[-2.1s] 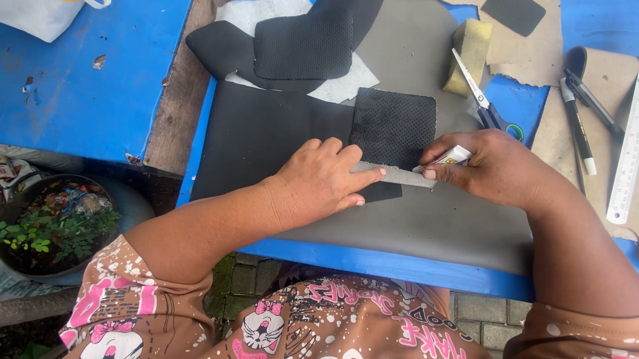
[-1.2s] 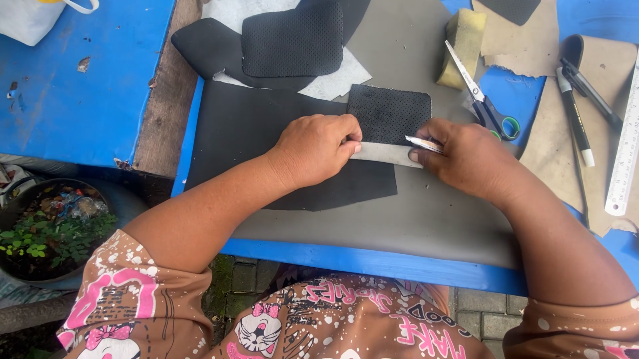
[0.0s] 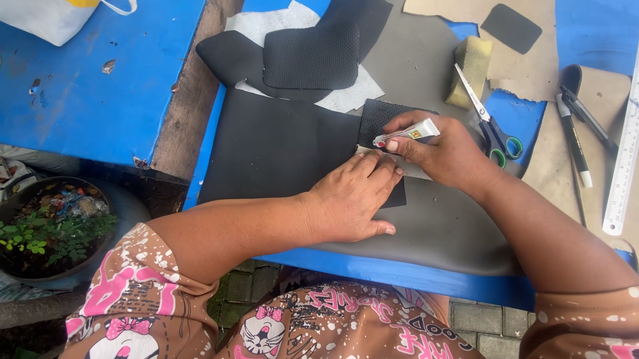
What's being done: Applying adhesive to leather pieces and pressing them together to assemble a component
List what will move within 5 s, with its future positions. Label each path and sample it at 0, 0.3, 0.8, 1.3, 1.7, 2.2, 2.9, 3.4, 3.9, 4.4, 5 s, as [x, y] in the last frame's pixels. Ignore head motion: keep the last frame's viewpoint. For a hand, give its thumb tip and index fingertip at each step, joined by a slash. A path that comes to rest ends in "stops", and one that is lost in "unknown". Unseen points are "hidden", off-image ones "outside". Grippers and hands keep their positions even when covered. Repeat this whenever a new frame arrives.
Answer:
small white glue tube: [409, 133] [394, 131] [450, 148] [429, 153] [426, 152] [430, 116] [428, 137] [427, 149] [429, 130] [426, 136] [375, 124]
black textured leather piece with gray backing: [395, 140] [392, 140] [399, 137] [392, 144] [392, 142] [393, 144] [393, 142] [397, 140] [392, 134] [384, 149] [372, 150]
left hand: [393, 230]/[395, 172] [390, 228]/[395, 173] [382, 182]/[402, 161] [372, 155]/[374, 149] [400, 211]/[398, 165] [395, 218]/[396, 168] [393, 212]/[399, 163] [380, 155]/[394, 153] [371, 130]/[371, 127] [392, 210]/[392, 160] [396, 219]/[398, 154]
right hand: [387, 144]/[388, 128] [372, 146]/[374, 135] [429, 163]/[426, 151] [424, 163]/[418, 151] [428, 158]/[421, 148] [421, 123]/[419, 108] [423, 147]/[419, 138] [411, 170]/[413, 148] [412, 134]/[412, 129] [408, 142]/[409, 136] [362, 128]/[358, 123]

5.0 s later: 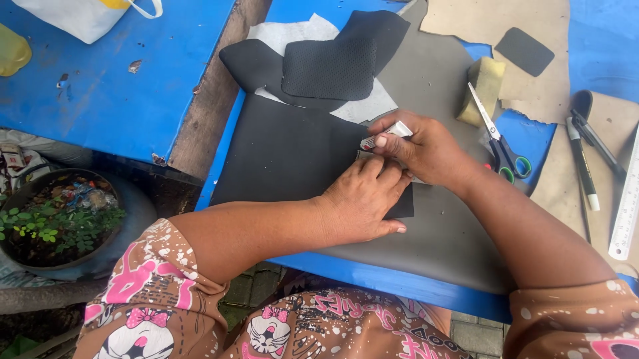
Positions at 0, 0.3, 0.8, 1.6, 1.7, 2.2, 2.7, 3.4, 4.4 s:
small white glue tube: [389, 135] [405, 142] [442, 163] [440, 157] [455, 149] [428, 169] [446, 163] [441, 158] [407, 197]
black textured leather piece with gray backing: [384, 160] [397, 165] [404, 164] [404, 156] [403, 158] [381, 165] [392, 177] [368, 153] [376, 159]
left hand: [404, 229]/[409, 166] [402, 230]/[406, 170] [385, 170]/[395, 160] [383, 162]/[384, 146] [385, 170]/[383, 156] [388, 178]/[396, 159] [398, 188]/[405, 180] [379, 137]/[390, 141] [380, 136]/[397, 147]
right hand: [377, 138]/[372, 133] [400, 143]/[391, 141] [413, 175]/[416, 157] [421, 164]/[416, 144] [423, 160]/[422, 136] [393, 177]/[402, 123] [404, 169]/[406, 156] [410, 166]/[424, 150] [383, 193]/[384, 194]

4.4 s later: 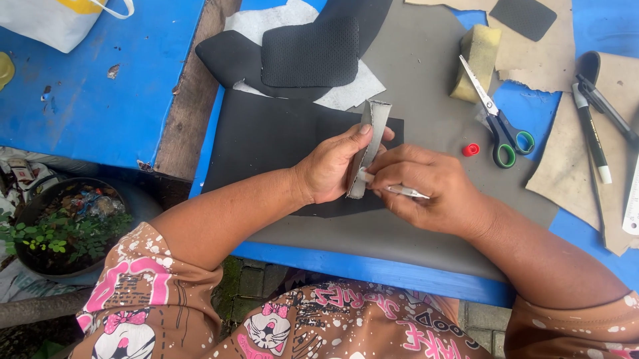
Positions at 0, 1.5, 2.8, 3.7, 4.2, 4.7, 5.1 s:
small white glue tube: [397, 188] [438, 134] [428, 147] [396, 175] [442, 160] [418, 171] [423, 149]
black textured leather piece with gray backing: [367, 148] [370, 153] [378, 138] [375, 134] [379, 137] [374, 132] [373, 128]
left hand: [369, 124]/[389, 133] [373, 160]/[385, 129] [351, 188]/[363, 164] [346, 197]/[368, 159] [346, 196]/[374, 157] [357, 189]/[355, 181] [350, 167]/[357, 162]
right hand: [371, 185]/[373, 187] [414, 141]/[417, 118] [412, 151]/[404, 145] [378, 191]/[377, 177] [429, 177]/[426, 172] [416, 194]/[413, 174] [419, 165]/[415, 149]

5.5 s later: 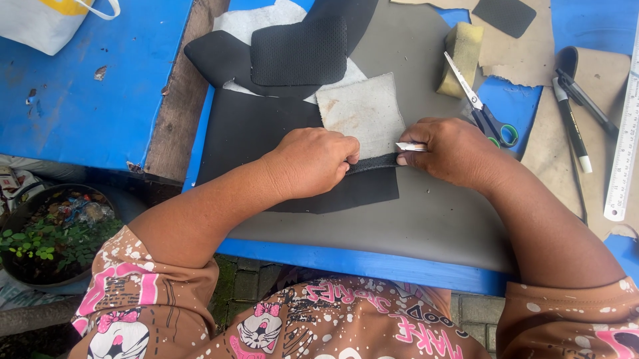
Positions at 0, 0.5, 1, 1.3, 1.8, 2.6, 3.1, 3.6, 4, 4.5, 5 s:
small white glue tube: [411, 148] [411, 150] [421, 125] [404, 131] [381, 144] [411, 149] [396, 154] [390, 169] [409, 124] [351, 156] [426, 145]
black textured leather piece with gray backing: [361, 124] [363, 122] [363, 123] [363, 123] [360, 121] [361, 119] [361, 118] [364, 135] stops
left hand: [343, 163]/[348, 162] [367, 198]/[376, 162] [388, 218]/[390, 161] [384, 220]/[383, 164] [385, 220]/[370, 178] [353, 167]/[362, 156] [342, 145]/[345, 146] [349, 159]/[342, 163] [364, 210]/[359, 173] [365, 210]/[353, 182] [361, 190]/[358, 175]
right hand: [406, 158]/[401, 145] [408, 160]/[404, 148] [399, 137]/[401, 127] [382, 146]/[390, 125] [362, 161]/[363, 142] [403, 161]/[398, 149] [399, 160]/[385, 145] [391, 177]/[378, 166] [388, 133]/[383, 121] [343, 163]/[335, 150] [415, 153]/[414, 157]

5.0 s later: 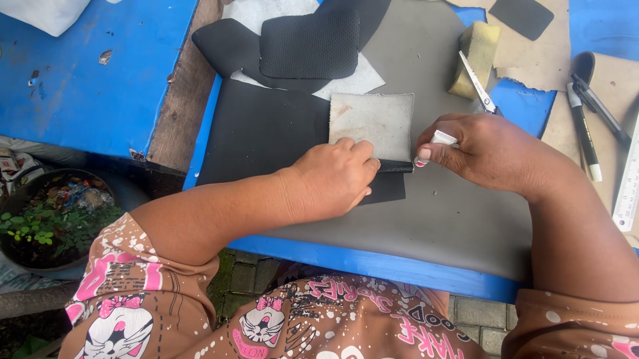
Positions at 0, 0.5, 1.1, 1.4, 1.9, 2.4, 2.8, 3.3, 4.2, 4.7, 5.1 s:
small white glue tube: [436, 145] [412, 145] [411, 154] [417, 153] [382, 125] [439, 138] [414, 147] [421, 137] [418, 138] [424, 149] [421, 131]
black textured leather piece with gray backing: [371, 133] [373, 126] [381, 128] [378, 132] [371, 135] [380, 132] [379, 129] [383, 130] [383, 122] [374, 154] [377, 153]
left hand: [366, 188]/[365, 172] [357, 148]/[368, 141] [358, 155]/[354, 147] [381, 211]/[379, 163] [386, 216]/[374, 169] [390, 205]/[371, 170] [357, 150]/[367, 160] [371, 150]/[373, 151] [388, 167]/[387, 142] [379, 216]/[372, 178] [380, 216]/[384, 174]
right hand: [425, 152]/[423, 156] [395, 154]/[394, 144] [403, 161]/[400, 151] [404, 165]/[402, 153] [377, 134]/[375, 116] [438, 143]/[432, 139] [410, 139]/[399, 114] [399, 143]/[394, 134] [399, 150]/[400, 133] [406, 170]/[395, 148] [402, 136]/[401, 133]

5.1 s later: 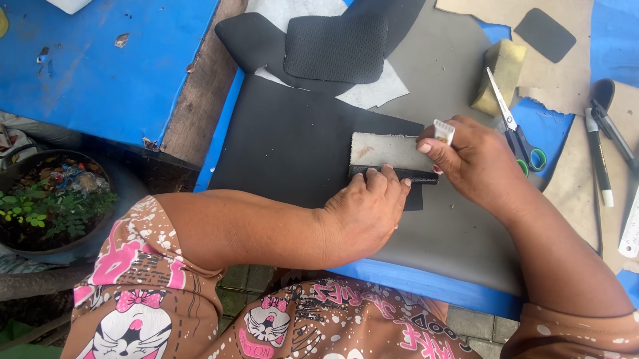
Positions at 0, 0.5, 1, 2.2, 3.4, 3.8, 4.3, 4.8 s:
small white glue tube: [441, 140] [382, 157] [466, 158] [482, 128] [447, 142] [437, 145] [461, 136] [458, 125]
black textured leather piece with gray backing: [394, 159] [368, 149] [398, 158] [398, 151] [413, 143] [409, 141] [416, 145] [418, 142]
left hand: [392, 221]/[400, 180] [391, 215]/[386, 189] [395, 201]/[392, 190] [404, 227]/[404, 166] [397, 143]/[396, 145] [394, 132]/[395, 134] [415, 172]/[409, 145] [410, 149]/[414, 131]
right hand: [422, 143]/[421, 140] [376, 168]/[373, 150] [457, 165]/[451, 165] [465, 125]/[456, 108] [423, 155]/[425, 141] [425, 160]/[424, 132] [425, 150]/[430, 126] [434, 130]/[438, 128]

